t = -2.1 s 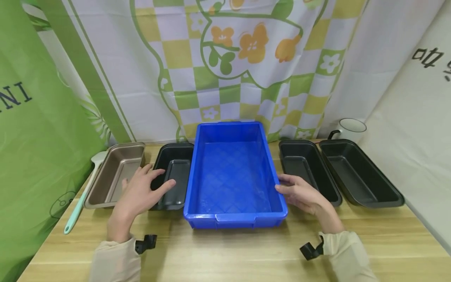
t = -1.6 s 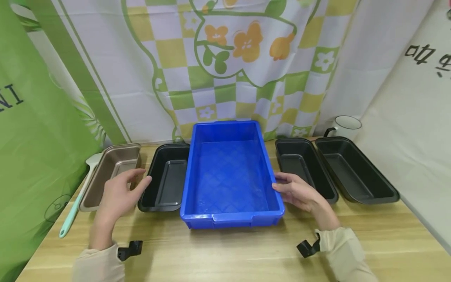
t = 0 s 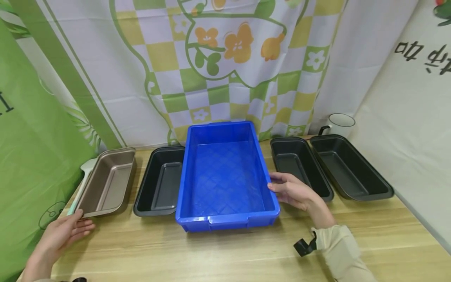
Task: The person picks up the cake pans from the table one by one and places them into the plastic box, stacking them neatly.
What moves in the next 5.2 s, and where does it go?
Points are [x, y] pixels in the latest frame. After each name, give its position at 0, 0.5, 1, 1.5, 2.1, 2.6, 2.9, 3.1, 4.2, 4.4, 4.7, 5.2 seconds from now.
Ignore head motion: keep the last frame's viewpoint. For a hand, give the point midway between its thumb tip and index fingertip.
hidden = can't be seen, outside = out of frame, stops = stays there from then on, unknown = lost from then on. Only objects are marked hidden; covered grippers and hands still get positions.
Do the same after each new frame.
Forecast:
gold loaf pan: [108, 182] [108, 181] [106, 181] [104, 174] [127, 151] [162, 137] [188, 135] [206, 136] [229, 158] stops
left hand: [92, 212] [90, 211] [94, 209] [96, 204] [121, 184] [152, 169] [175, 164] [193, 161] [216, 178] [215, 182] [214, 186] [213, 189]

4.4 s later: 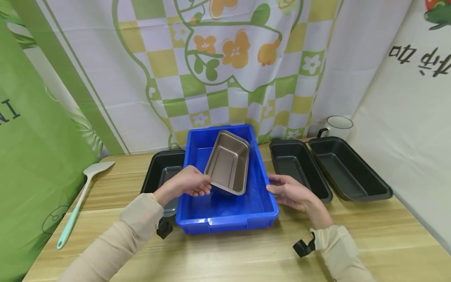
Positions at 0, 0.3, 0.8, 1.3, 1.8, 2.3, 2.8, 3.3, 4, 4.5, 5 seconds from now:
black loaf pan: [164, 181] [164, 181] [164, 181] [164, 181] [164, 181] [164, 181] [164, 181] [161, 184] [161, 185] [158, 184] [150, 178]
left hand: [214, 185] [213, 188] [212, 191] [208, 180] [182, 167] [144, 187] [133, 203] [143, 207] [148, 214] [145, 211] [142, 206]

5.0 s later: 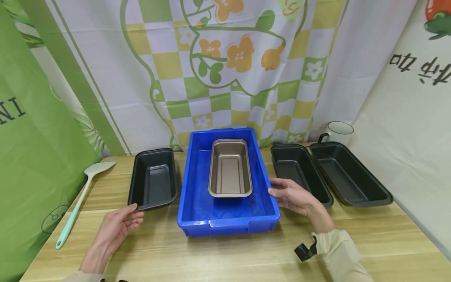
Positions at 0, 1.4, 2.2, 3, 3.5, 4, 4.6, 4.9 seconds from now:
black loaf pan: [154, 179] [172, 144] [211, 139] [227, 157] [229, 158] [231, 163] stops
left hand: [144, 207] [163, 173] [198, 160] [216, 171] [218, 178] [218, 187] [217, 192] [218, 193]

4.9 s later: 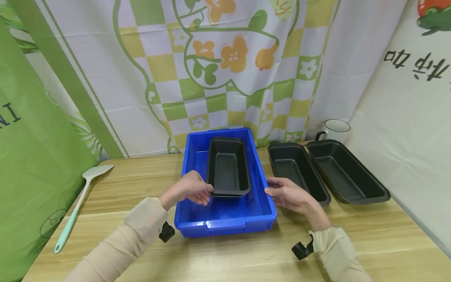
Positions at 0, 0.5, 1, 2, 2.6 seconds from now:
left hand: [215, 193] [216, 190] [194, 176] [181, 182] [187, 185]

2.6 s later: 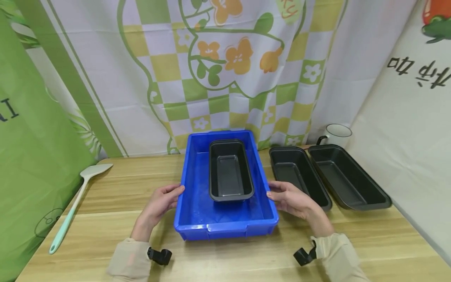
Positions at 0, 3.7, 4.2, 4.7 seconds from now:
black loaf pan: [347, 176] [347, 178] [350, 173] [352, 168]
right hand: [267, 188] [385, 201] unknown

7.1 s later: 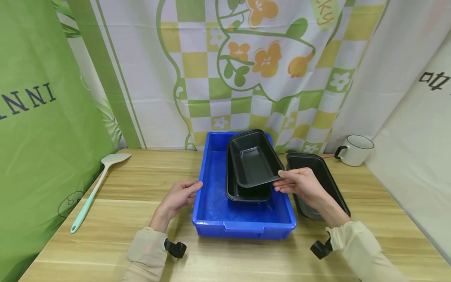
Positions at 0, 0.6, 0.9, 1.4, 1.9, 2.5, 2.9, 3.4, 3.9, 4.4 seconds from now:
black loaf pan: [255, 158] [249, 163] [249, 163] [249, 164] [246, 170] stops
right hand: [278, 175] [270, 183] [270, 185] [269, 185] [272, 179] [293, 174] [318, 183] [347, 193] [353, 206] [346, 217]

